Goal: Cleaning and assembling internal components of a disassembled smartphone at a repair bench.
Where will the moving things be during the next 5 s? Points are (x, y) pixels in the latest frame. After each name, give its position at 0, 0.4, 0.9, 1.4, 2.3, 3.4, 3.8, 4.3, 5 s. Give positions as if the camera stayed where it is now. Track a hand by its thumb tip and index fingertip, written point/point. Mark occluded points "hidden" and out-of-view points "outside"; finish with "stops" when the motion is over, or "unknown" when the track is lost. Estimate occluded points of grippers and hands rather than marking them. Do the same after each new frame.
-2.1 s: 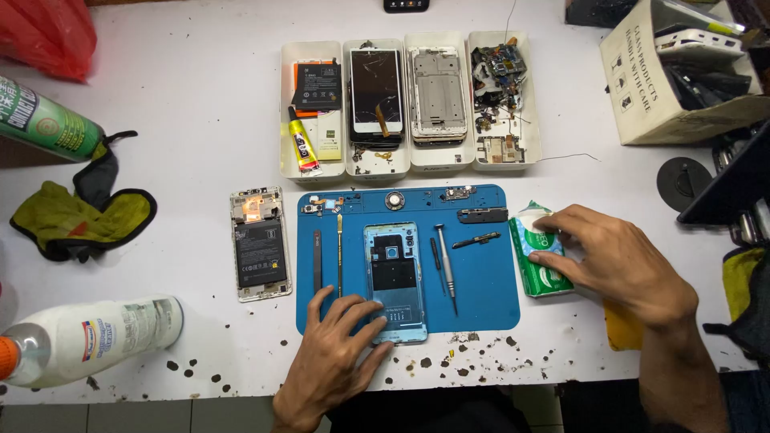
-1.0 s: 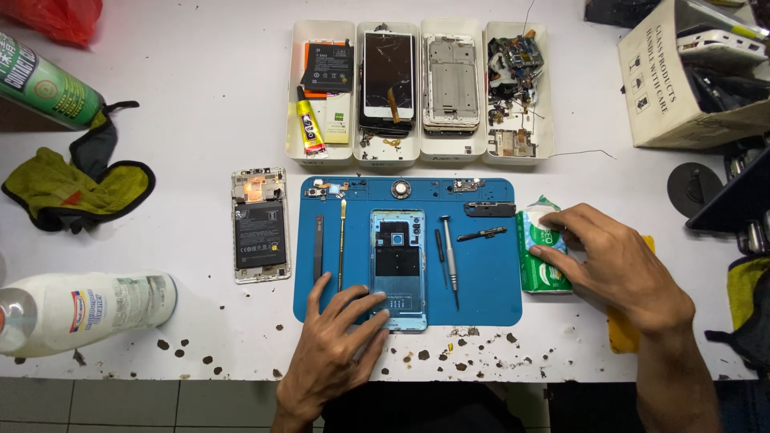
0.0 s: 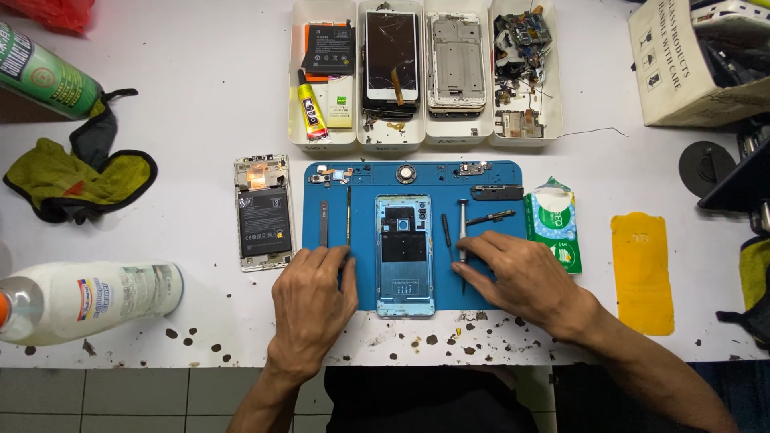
thin brush: (349, 220) (349, 220) (349, 220) (349, 220) (349, 220) (352, 251) (356, 250) stops
left hand: (351, 261)/(347, 251) (360, 265)/(359, 253) (366, 272)/(361, 255) (415, 275)/(427, 259) (447, 292)/(451, 258) (353, 264)/(352, 236) (357, 272)/(360, 243) (357, 276)/(362, 246) (335, 244)/(316, 239)
right hand: (456, 272)/(457, 246) (503, 231)/(503, 206) (497, 232)/(495, 214) (501, 219)/(499, 214) (456, 257)/(461, 240) (420, 328)/(412, 211) (423, 327)/(412, 206) (422, 323)/(411, 204) (423, 326)/(416, 198)

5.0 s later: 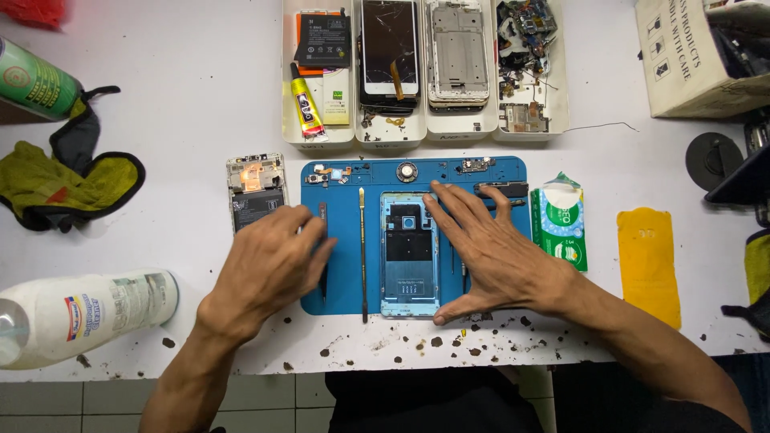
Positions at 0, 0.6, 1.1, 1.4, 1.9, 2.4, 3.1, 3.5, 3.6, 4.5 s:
green tissue packet: (559, 225) (559, 225) (559, 225) (559, 225) (559, 225) (559, 225) (575, 229) (580, 233) (588, 230) (597, 227)
dark tweezers: (322, 249) (326, 246) (329, 240) (330, 234) (363, 241) stops
left hand: (338, 246)/(319, 240) (325, 241)/(306, 256) (332, 237)/(315, 254) (333, 231)/(317, 246) (302, 194)/(288, 207) (305, 191)/(285, 201) (367, 218)/(348, 254) (546, 302)/(565, 290) (562, 295)/(558, 284) (556, 302)/(547, 299)
right hand: (431, 328)/(422, 196) (430, 326)/(420, 196) (432, 322)/(421, 196) (439, 321)/(433, 186) (600, 167)/(614, 168) (562, 208)/(563, 190) (565, 202)/(572, 192) (568, 199)/(574, 191) (568, 193)/(575, 189) (574, 188)/(582, 174)

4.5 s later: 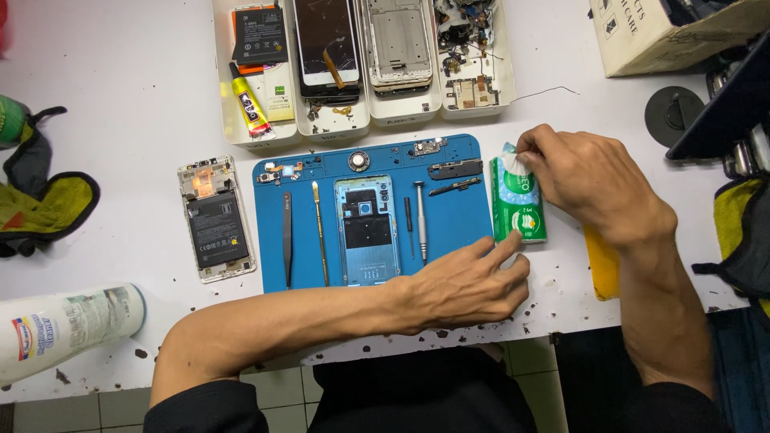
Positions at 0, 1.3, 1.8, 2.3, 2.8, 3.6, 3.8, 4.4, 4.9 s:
green tissue packet: (519, 198) (517, 201) (531, 222) stops
white tissue: (516, 164) (532, 147) (565, 154) (521, 201) (531, 173) (528, 149) (520, 150) (540, 150) (528, 156)
left hand: (513, 278)/(506, 275) (511, 239)/(498, 241) (478, 212)/(486, 207) (502, 180)/(500, 183) (480, 157)/(459, 126) (521, 175)/(514, 134) (485, 154)/(482, 108) (529, 181)/(531, 133) (461, 159)/(458, 106)
right hand: (524, 160)/(530, 146) (548, 116)/(562, 114) (623, 110)/(650, 103) (552, 150)/(568, 137) (552, 142)/(576, 113) (552, 144)/(548, 130) (586, 135)/(571, 114) (530, 158)/(608, 81) (586, 138)/(622, 84)

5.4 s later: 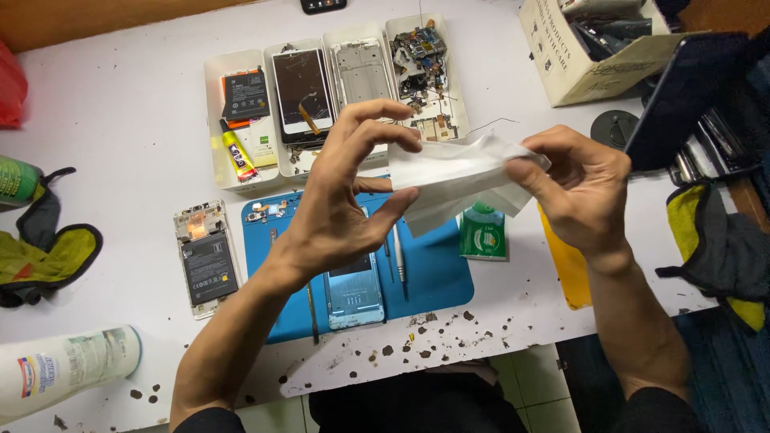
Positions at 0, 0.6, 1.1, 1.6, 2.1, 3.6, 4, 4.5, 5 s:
white tissue: (463, 178) (504, 169) (519, 172) (516, 161) (496, 182) (338, 153) (327, 117) (376, 140) (376, 228)
left hand: (412, 192)/(417, 150) (435, 174)/(425, 124) (478, 194)/(481, 135) (476, 166)/(469, 179) (476, 184)/(477, 187) (267, 129)/(266, 124) (199, 139)/(202, 130) (283, 149)/(274, 145) (285, 212)/(263, 183)
right hand: (511, 163)/(521, 155) (573, 136)/(580, 130) (585, 123)/(595, 110) (571, 171)/(581, 92) (482, 184)/(492, 143) (418, 228)/(395, 125) (407, 172)/(415, 112) (390, 156)/(397, 119) (439, 172)/(433, 135)

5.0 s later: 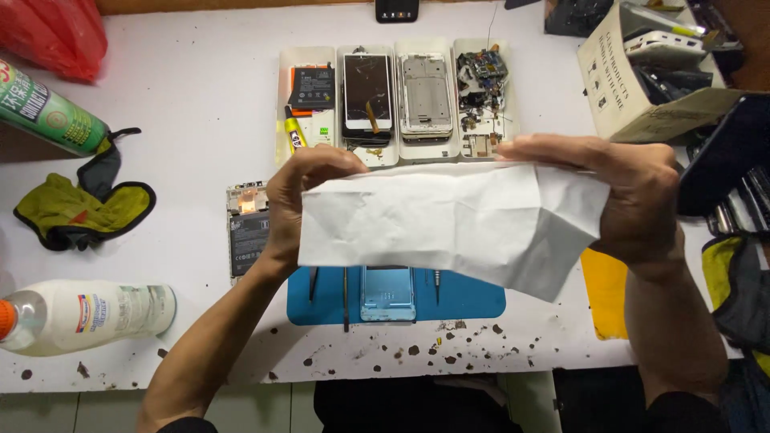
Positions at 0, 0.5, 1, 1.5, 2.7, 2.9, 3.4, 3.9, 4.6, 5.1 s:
white tissue: (448, 223) (444, 177) (435, 172) (425, 178) (435, 162) (434, 156) (399, 189) (415, 177) (427, 213) (400, 237)
left hand: (359, 195)/(348, 165) (328, 175)/(355, 164) (358, 161)/(340, 129) (364, 168)/(362, 147) (345, 164)/(338, 147) (358, 163)/(343, 125) (394, 170)/(378, 122) (418, 185)/(420, 174) (438, 202)/(437, 199) (426, 206)/(429, 212)
right hand: (519, 178)/(520, 144) (538, 155)/(526, 146) (507, 159)/(512, 109) (483, 177)/(482, 146) (523, 184)/(517, 156) (503, 169)/(514, 126) (418, 215)/(415, 195) (432, 177)/(431, 173) (438, 188)/(438, 158) (453, 210)/(446, 186)

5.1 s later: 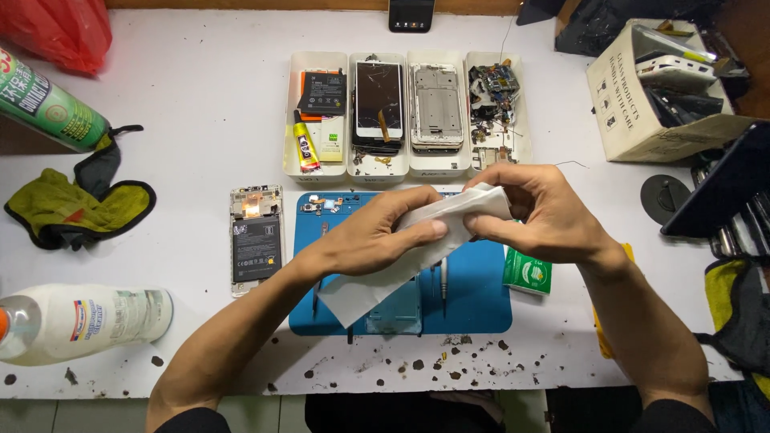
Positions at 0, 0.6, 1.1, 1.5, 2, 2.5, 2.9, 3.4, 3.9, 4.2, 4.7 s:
white tissue: (415, 250) (417, 253) (395, 255) (401, 255) (404, 256) (404, 252) (409, 241) (411, 234) (408, 242) (408, 248) (404, 255)
left hand: (445, 220)/(446, 226) (434, 227)/(431, 250) (420, 225)/(416, 247) (425, 232)/(426, 248) (424, 222)/(430, 246) (427, 215)/(430, 242) (432, 200)/(428, 231) (427, 191)/(425, 221) (438, 241)/(424, 243) (431, 257)/(433, 251) (424, 245)/(431, 244)
right hand: (469, 224)/(462, 199) (446, 237)/(440, 227) (427, 235)/(429, 239) (430, 232)/(428, 240) (436, 229)/(437, 244) (440, 221)/(440, 236) (439, 205)/(440, 224) (441, 191)/(438, 211) (443, 222)/(446, 229) (437, 258)/(435, 252) (434, 252)/(439, 265)

